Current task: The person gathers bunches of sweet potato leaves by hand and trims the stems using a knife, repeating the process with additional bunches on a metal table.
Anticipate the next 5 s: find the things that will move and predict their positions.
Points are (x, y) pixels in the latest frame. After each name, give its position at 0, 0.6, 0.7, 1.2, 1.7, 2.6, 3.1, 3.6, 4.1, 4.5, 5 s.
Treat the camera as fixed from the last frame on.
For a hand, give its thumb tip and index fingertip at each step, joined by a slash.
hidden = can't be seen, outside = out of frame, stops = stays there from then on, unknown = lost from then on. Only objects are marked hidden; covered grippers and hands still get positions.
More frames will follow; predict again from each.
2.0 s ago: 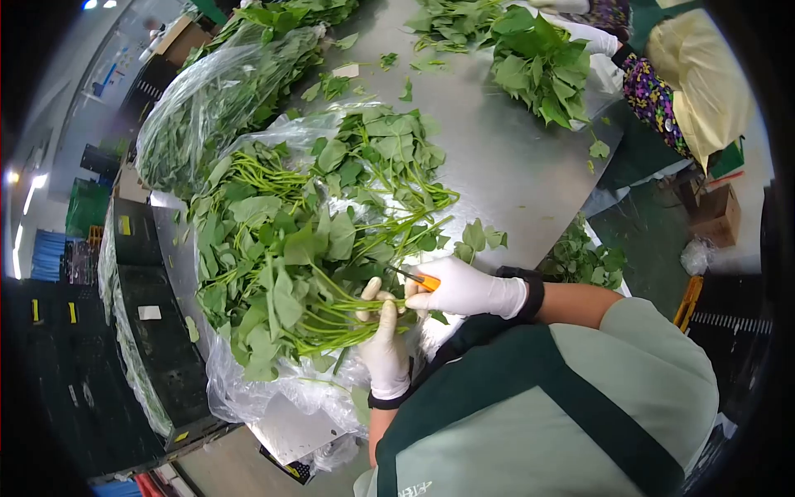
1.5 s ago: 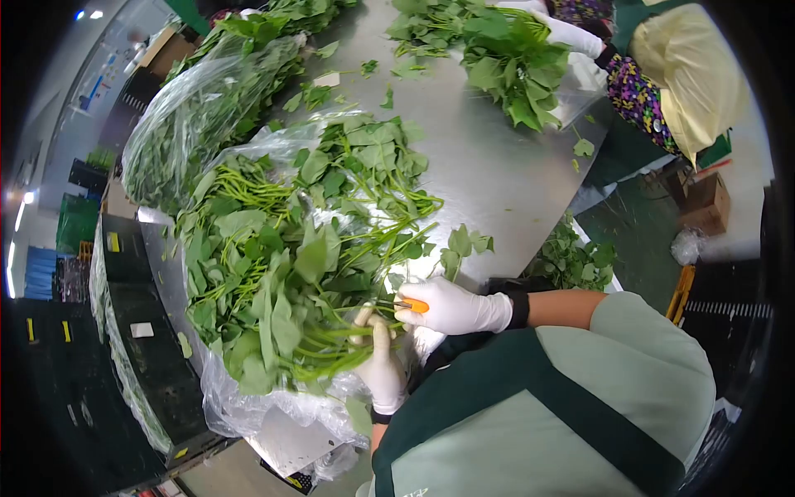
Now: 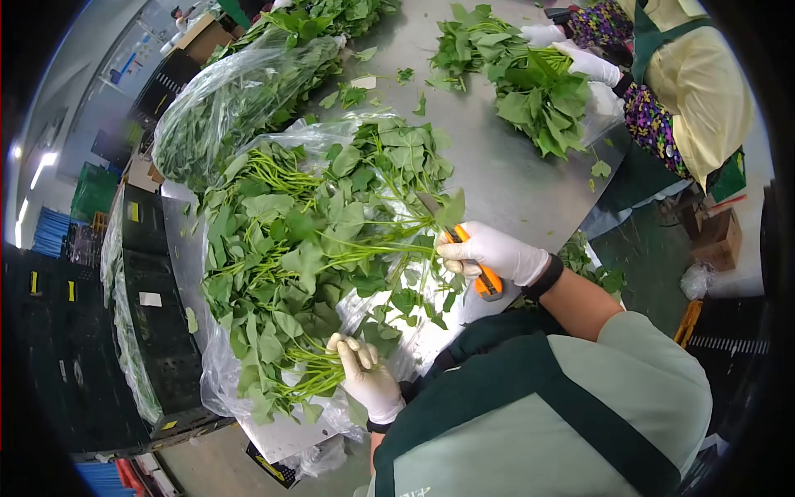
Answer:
orange-handled knife: (457, 239) (424, 289) (424, 288) (424, 292) (422, 302) (455, 232) (448, 249) (448, 276) (462, 268) (419, 299) (397, 295)
large bunch of sweet potato leaves: (288, 367) (301, 342) (302, 341) (306, 316) (297, 345) (289, 332) (320, 316) (315, 326) (291, 333) (307, 326) (304, 326)
left hand: (339, 347)/(339, 338) (369, 315)/(368, 314) (371, 315)/(368, 314) (392, 306)/(392, 302) (363, 313)/(361, 309) (345, 321)/(345, 309) (377, 288)/(380, 274) (371, 289)/(371, 287) (359, 302)/(358, 302) (383, 313)/(369, 304) (400, 314)/(385, 304)
right hand: (440, 253)/(443, 260) (406, 308)/(411, 309) (406, 306)/(411, 308) (406, 302)/(411, 300) (421, 311)/(415, 300) (455, 234)/(456, 227) (442, 261)/(444, 249) (445, 284)/(445, 269) (447, 281)/(446, 267) (403, 317)/(411, 302) (394, 301)/(382, 291)

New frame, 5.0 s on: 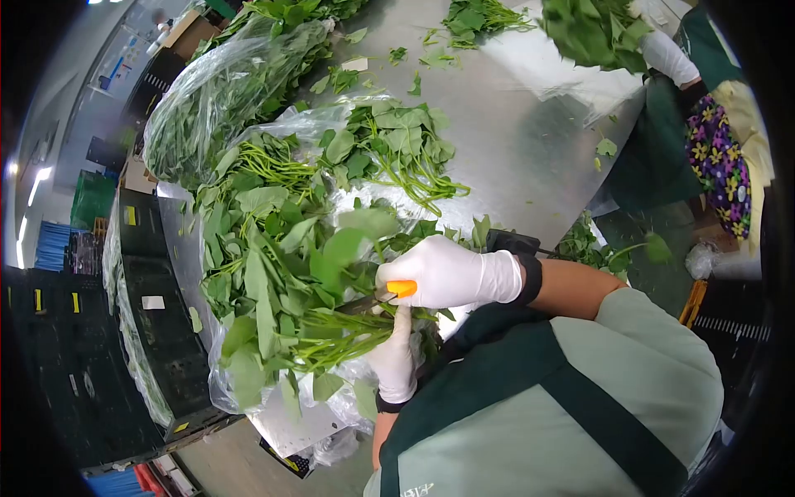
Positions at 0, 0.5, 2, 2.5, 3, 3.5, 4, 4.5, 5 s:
orange-handled knife: (399, 290) (440, 288) (393, 310) (416, 308) (447, 342) (433, 310) (457, 183) (476, 175) (430, 294)
large bunch of sweet potato leaves: (304, 326) (312, 304) (316, 296) (334, 285) (317, 287) (311, 299) (283, 348) (288, 342) (291, 335)
small bunch of sweet potato leaves: (404, 147) (404, 147) (404, 147) (404, 147) (404, 147) (404, 147) (404, 147) (369, 155) (334, 242)
left hand: (403, 307)/(387, 298) (409, 304)/(392, 287) (410, 310)/(400, 293) (416, 326)/(415, 313) (390, 296)/(380, 276) (379, 300)/(381, 268) (344, 305)/(344, 293) (350, 304)/(356, 293) (362, 308)/(359, 293)
right hand: (397, 296)/(383, 286) (434, 309)/(427, 295) (404, 304)/(390, 296) (423, 303)/(416, 294) (448, 342)/(443, 333) (430, 319)/(431, 306) (458, 188)/(462, 183) (452, 196)/(450, 186) (425, 302)/(413, 289)

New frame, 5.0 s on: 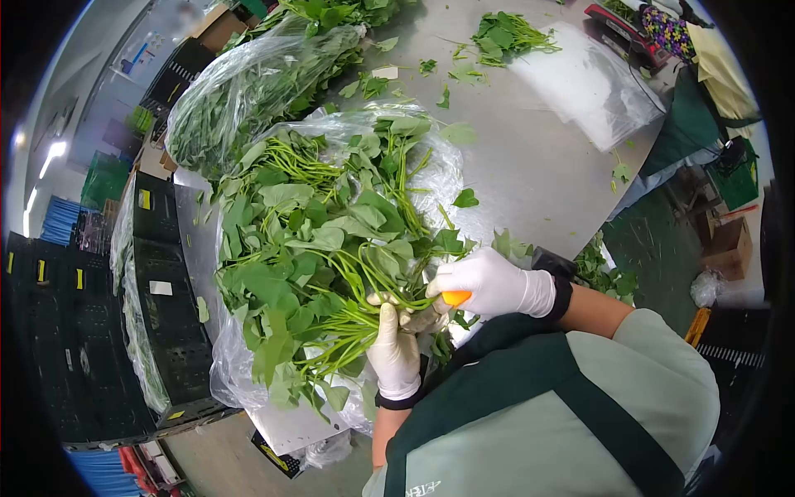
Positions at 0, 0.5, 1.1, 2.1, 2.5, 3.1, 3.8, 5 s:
orange-handled knife: (452, 298) (404, 315) (399, 293) (442, 301) (430, 298) (433, 270) (514, 222) (431, 222)
large bunch of sweet potato leaves: (311, 329) (306, 339) (311, 345) (312, 333) (314, 316) (319, 308) (295, 334) (302, 336)
left hand: (385, 308)/(381, 293) (410, 317)/(391, 301) (407, 310)/(392, 302) (371, 322)/(371, 310) (374, 328)/(377, 312) (382, 318)/(383, 310) (345, 319)/(357, 318) (361, 317)/(367, 310)
right hand: (446, 306)/(436, 292) (401, 313)/(397, 304) (398, 301)/(386, 280) (447, 307)/(443, 297) (420, 320)/(425, 288) (412, 287)/(429, 277) (507, 236)/(519, 226) (425, 231)/(437, 226)

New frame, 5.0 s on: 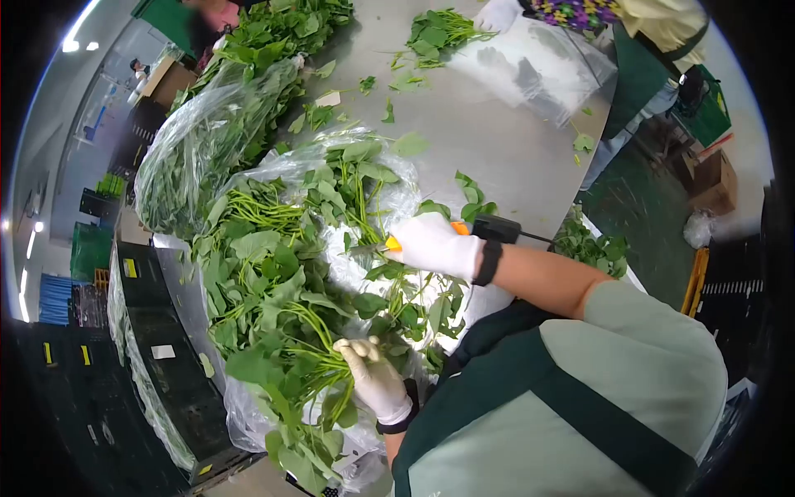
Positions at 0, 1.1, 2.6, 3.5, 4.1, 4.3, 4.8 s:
orange-handled knife: (394, 244) (425, 307) (397, 219) (404, 176) (400, 322) (404, 323) (461, 233)
large bunch of sweet potato leaves: (292, 379) (304, 344) (291, 375) (300, 373) (301, 372) (298, 357) (243, 383)
left hand: (342, 351)/(348, 343) (373, 330)/(367, 315) (338, 353)/(341, 343) (351, 331)/(351, 319) (354, 332)/(348, 322) (367, 332)/(365, 315) (279, 363)/(274, 353)
right hand: (389, 254)/(401, 246) (422, 319)/(408, 310) (396, 235)/(396, 232) (401, 180)/(394, 175) (400, 322)/(391, 319) (401, 323)/(399, 322) (454, 242)/(456, 230)

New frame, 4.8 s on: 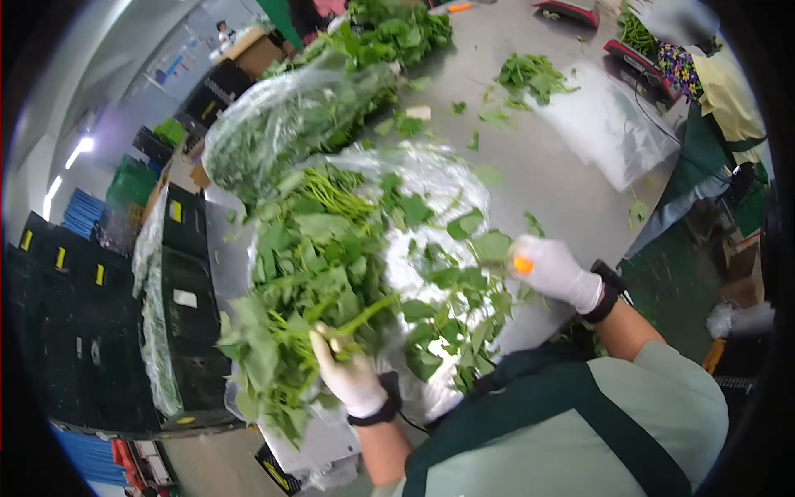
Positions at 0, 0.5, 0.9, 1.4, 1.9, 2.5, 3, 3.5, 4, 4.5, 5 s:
orange-handled knife: (522, 265) (454, 296) (452, 306) (403, 304) (423, 291) (414, 303) (421, 313) (458, 286) (481, 319) (468, 327) (445, 279)
large bunch of sweet potato leaves: (280, 348) (309, 341) (334, 337) (340, 336) (343, 330) (341, 332) (342, 335) (333, 336) (319, 356) (340, 352) (284, 391)
left hand: (324, 339)/(321, 328) (353, 338)/(351, 317) (399, 330)/(393, 311) (405, 336)/(410, 328) (404, 335)/(407, 321) (402, 336)/(411, 327) (406, 339)/(414, 336) (388, 338)/(389, 325) (375, 345)/(372, 333) (403, 341)/(401, 331) (333, 383)/(334, 368)
right hand: (514, 271)/(518, 261) (434, 311)/(437, 306) (438, 317)/(447, 309) (395, 315)/(379, 289) (404, 304)/(402, 291) (403, 318)/(398, 296) (414, 327)/(415, 314) (450, 298)/(450, 283) (477, 326)/(476, 324) (469, 334)/(465, 323) (449, 283)/(448, 278)

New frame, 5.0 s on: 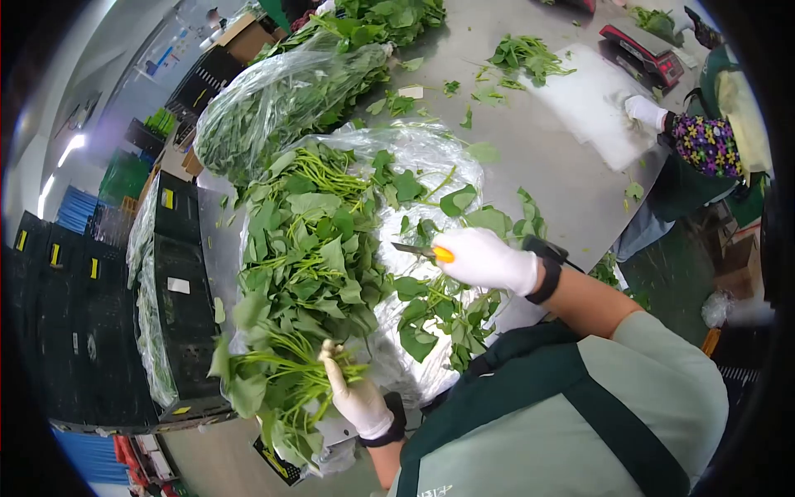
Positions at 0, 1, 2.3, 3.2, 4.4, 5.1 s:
orange-handled knife: (439, 253) (354, 143) (520, 216) (468, 296) (493, 292) (453, 319)
large bunch of sweet potato leaves: (276, 373) (316, 365) (351, 391) (371, 320) (359, 341) (346, 338)
bunch of long-stemmed sweet potato leaves: (323, 175) (305, 155) (421, 210) (446, 220) stops
left hand: (326, 363)/(327, 347) (371, 364)/(366, 356) (418, 370)/(408, 360) (436, 312)/(439, 298) (419, 325)/(416, 309) (415, 332)/(409, 313)
right hand: (443, 258)/(442, 253) (343, 164)/(341, 153) (503, 237)/(501, 231) (456, 316)/(457, 298) (492, 304)/(490, 287) (441, 331)/(446, 311)

